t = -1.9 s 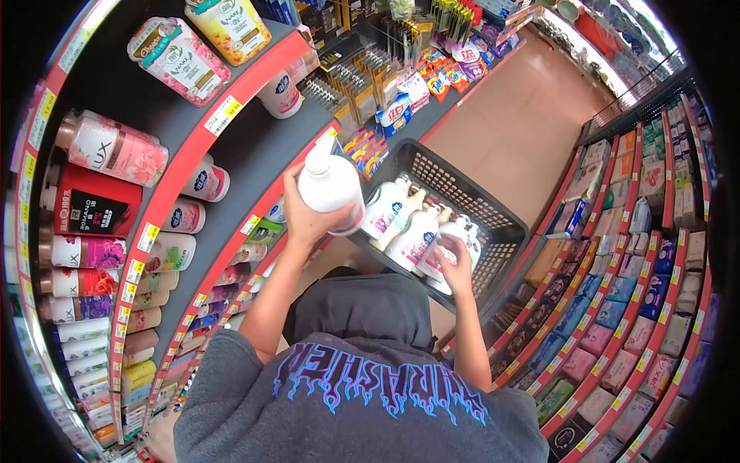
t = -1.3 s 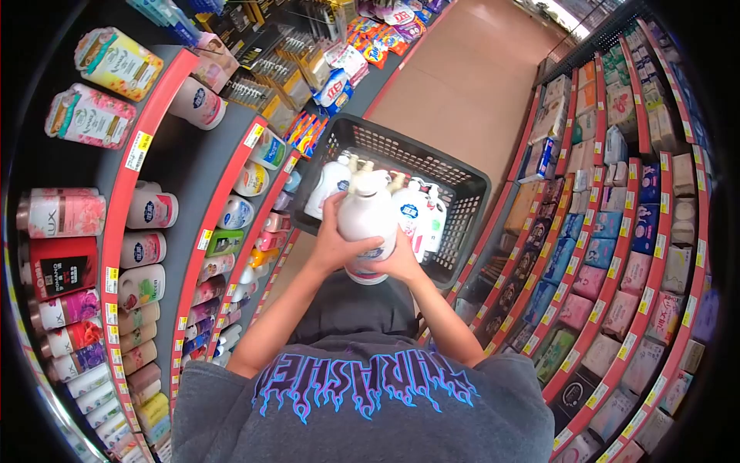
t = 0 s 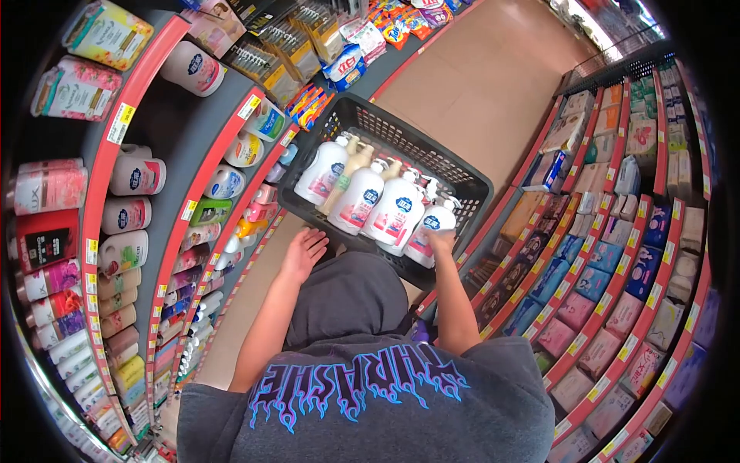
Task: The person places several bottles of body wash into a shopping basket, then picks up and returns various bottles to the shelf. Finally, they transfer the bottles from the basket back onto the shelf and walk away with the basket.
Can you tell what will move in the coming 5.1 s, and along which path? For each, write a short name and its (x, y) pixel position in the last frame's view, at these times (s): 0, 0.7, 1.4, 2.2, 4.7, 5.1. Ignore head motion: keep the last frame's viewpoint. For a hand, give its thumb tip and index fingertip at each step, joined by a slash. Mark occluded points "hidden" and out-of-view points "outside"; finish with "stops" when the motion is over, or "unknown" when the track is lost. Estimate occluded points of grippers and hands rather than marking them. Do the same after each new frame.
left hand: (306, 229)/(317, 231) (282, 283)/(281, 282) (318, 366)/(319, 367) (314, 368)/(311, 370) unknown
right hand: (424, 229)/(447, 231) (379, 238)/(397, 212) (374, 296)/(386, 270) (272, 312)/(249, 294) (115, 231)/(109, 219) (128, 234)/(117, 224)

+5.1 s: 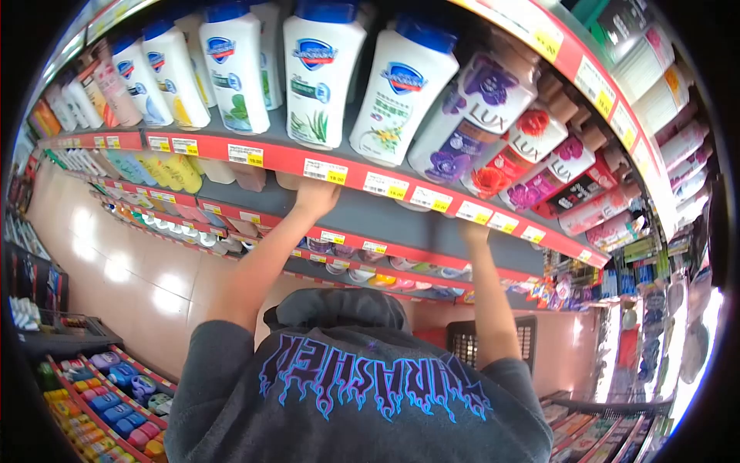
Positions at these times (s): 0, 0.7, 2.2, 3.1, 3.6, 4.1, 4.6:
left hand: (340, 190)/(338, 171) (261, 167)/(243, 150) (227, 167)/(194, 154) (253, 235)/(226, 221) (360, 312)/(340, 293) (426, 338)/(431, 316) (419, 341)/(427, 319)
right hand: (456, 210)/(466, 196) (305, 157)/(312, 144) (391, 271)/(397, 247) (434, 315)/(445, 299) (487, 345)/(497, 335) (485, 371)/(492, 362) (492, 374)/(504, 366)

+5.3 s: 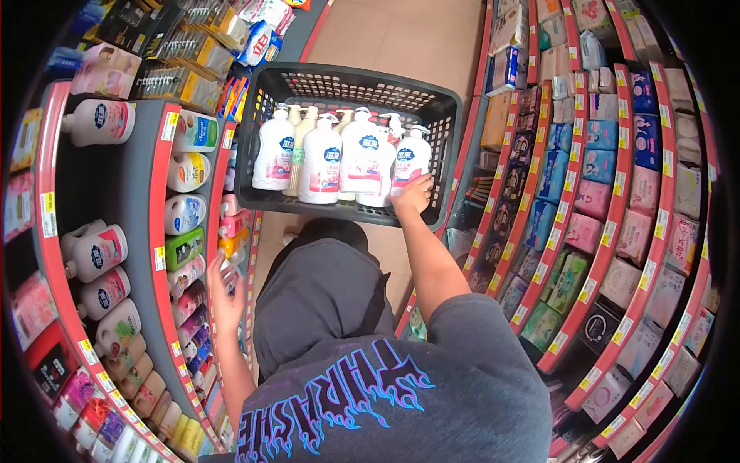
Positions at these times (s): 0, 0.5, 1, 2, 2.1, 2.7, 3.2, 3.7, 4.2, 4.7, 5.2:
white pump bottle with pink and blue label: (410, 164) (410, 163) (410, 161) (374, 182) (344, 187) (178, 286) (139, 342) (130, 329) (140, 242) (113, 153) (107, 144)
left hand: (240, 279)/(223, 255) (339, 241)/(338, 215) (293, 244)/(288, 222) (338, 234)/(322, 196) (346, 250)/(325, 197) (157, 339)/(191, 280) (133, 351)/(144, 357) (132, 364)/(141, 317) (170, 287)/(138, 253) (134, 212)/(91, 194) (125, 178)/(103, 170)
right hand: (391, 196)/(432, 177) (395, 189)/(432, 173) (390, 183)/(431, 169) (363, 199)/(396, 154) (328, 209)/(367, 158) (175, 359)/(169, 257) (153, 410)/(130, 344) (121, 349)/(119, 312) (122, 278)/(121, 230) (111, 185)/(106, 125) (106, 164)/(97, 115)

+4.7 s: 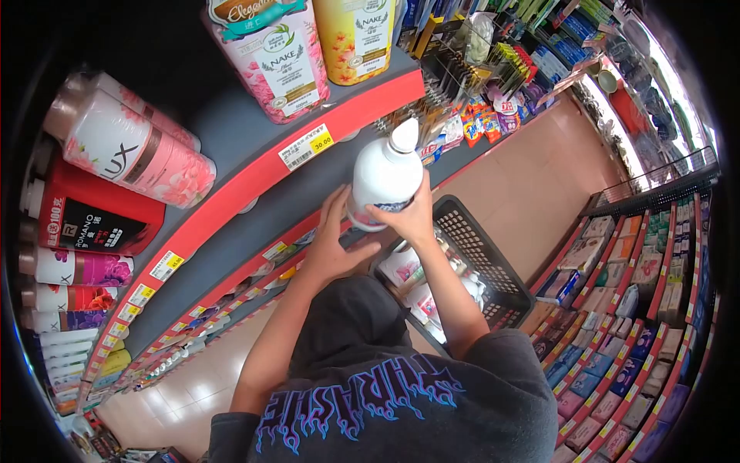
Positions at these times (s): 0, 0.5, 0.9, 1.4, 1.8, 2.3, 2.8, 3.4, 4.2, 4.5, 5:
white pump bottle with pink and blue label: (385, 182) (363, 152) (359, 150) (364, 146) (363, 139) stops
white pump bottle with pink and blue label: (456, 301) (456, 301) (456, 301) (456, 301) (456, 301) (456, 301) (456, 301) (454, 302) (461, 323) (471, 315) (442, 314)
left hand: (376, 247)/(347, 185) (367, 203)/(334, 159) (360, 187)/(332, 149) (363, 183)/(339, 149) (338, 240)/(330, 224) (339, 325)/(340, 314) (404, 344)/(403, 332) (443, 337)/(440, 328) (439, 331)/(435, 324) (453, 330)/(450, 318) (463, 336)/(444, 313)
right hand: (370, 205)/(407, 163) (357, 170)/(381, 125) (354, 158)/(362, 111) (364, 157)/(373, 109) (389, 219)/(423, 189) (413, 342)/(427, 331) (444, 346)/(458, 337) (456, 306)/(466, 309) (469, 325)/(470, 319) (475, 326)/(481, 311) (437, 336)/(452, 305)

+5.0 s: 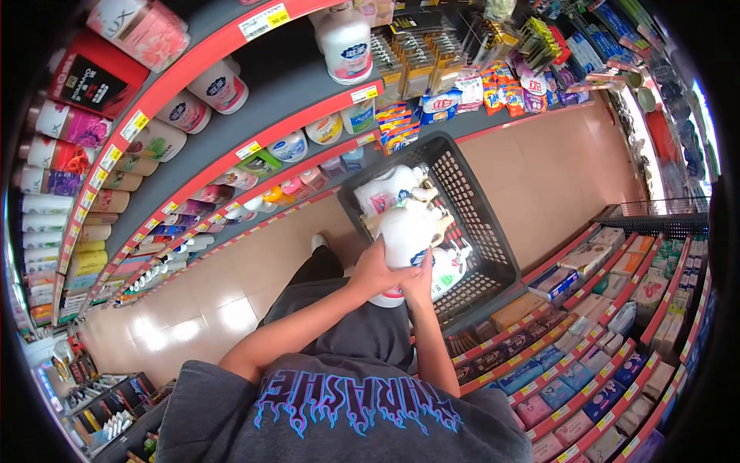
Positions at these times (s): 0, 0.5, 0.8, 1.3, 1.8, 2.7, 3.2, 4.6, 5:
white pump bottle with pink and blue label: (404, 247) (358, 241) (344, 246) (328, 245) (320, 247) (352, 247) (368, 252) (287, 187) (265, 99)
white pump bottle with pink and blue label: (410, 231) (410, 231) (410, 231) (405, 233) (406, 235) (421, 257) (422, 254) (428, 258) (392, 196)
left hand: (415, 268)/(400, 237) (359, 222)/(364, 223) (317, 205)/(346, 212) (291, 208)/(324, 212) (284, 212)/(317, 215) (321, 207)/(350, 214) (341, 212)/(366, 217) (246, 161)/(281, 154) (234, 73)/(260, 69)
right hand: (390, 267)/(417, 238) (415, 243)/(417, 234) (410, 249)/(428, 244) (407, 220)/(410, 237) (408, 226)/(413, 238) (423, 244)/(435, 262) (420, 240)/(437, 260) (437, 243)/(449, 247) (393, 199)/(429, 190)

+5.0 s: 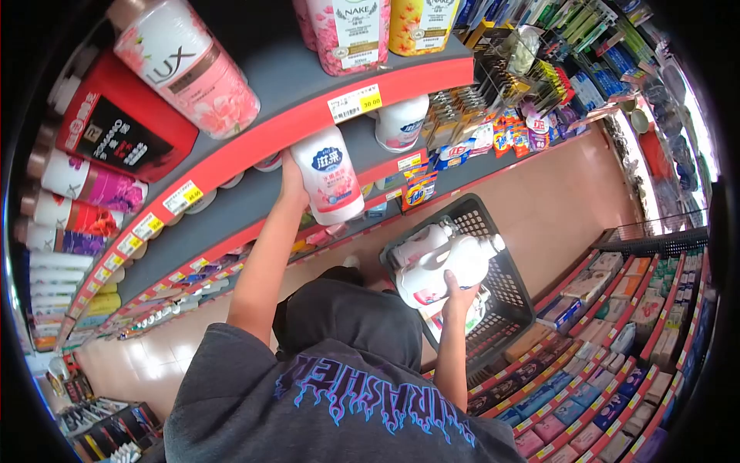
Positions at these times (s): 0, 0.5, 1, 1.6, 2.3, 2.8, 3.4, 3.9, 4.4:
white pump bottle with pink and blue label: (327, 174) (332, 147) hidden hidden hidden hidden (331, 86) (331, 86) hidden
white pump bottle with pink and blue label: (445, 270) (392, 236) (361, 165) (350, 136) stops
left hand: (288, 138)/(315, 135) (280, 112)/(289, 117) (280, 110)/(284, 116) (290, 126)/(288, 125) (353, 160)/(332, 135) (361, 165)/(334, 137) (415, 254)/(420, 231) (421, 289)/(428, 268) (434, 302)/(440, 287)
right hand: (447, 273)/(473, 261) (374, 251)/(420, 225) (330, 180)/(394, 162) (327, 143)/(374, 113) (415, 263)/(434, 253) (420, 284)/(433, 275) (442, 319)/(459, 313) (447, 320)/(464, 326) (449, 313)/(460, 318)

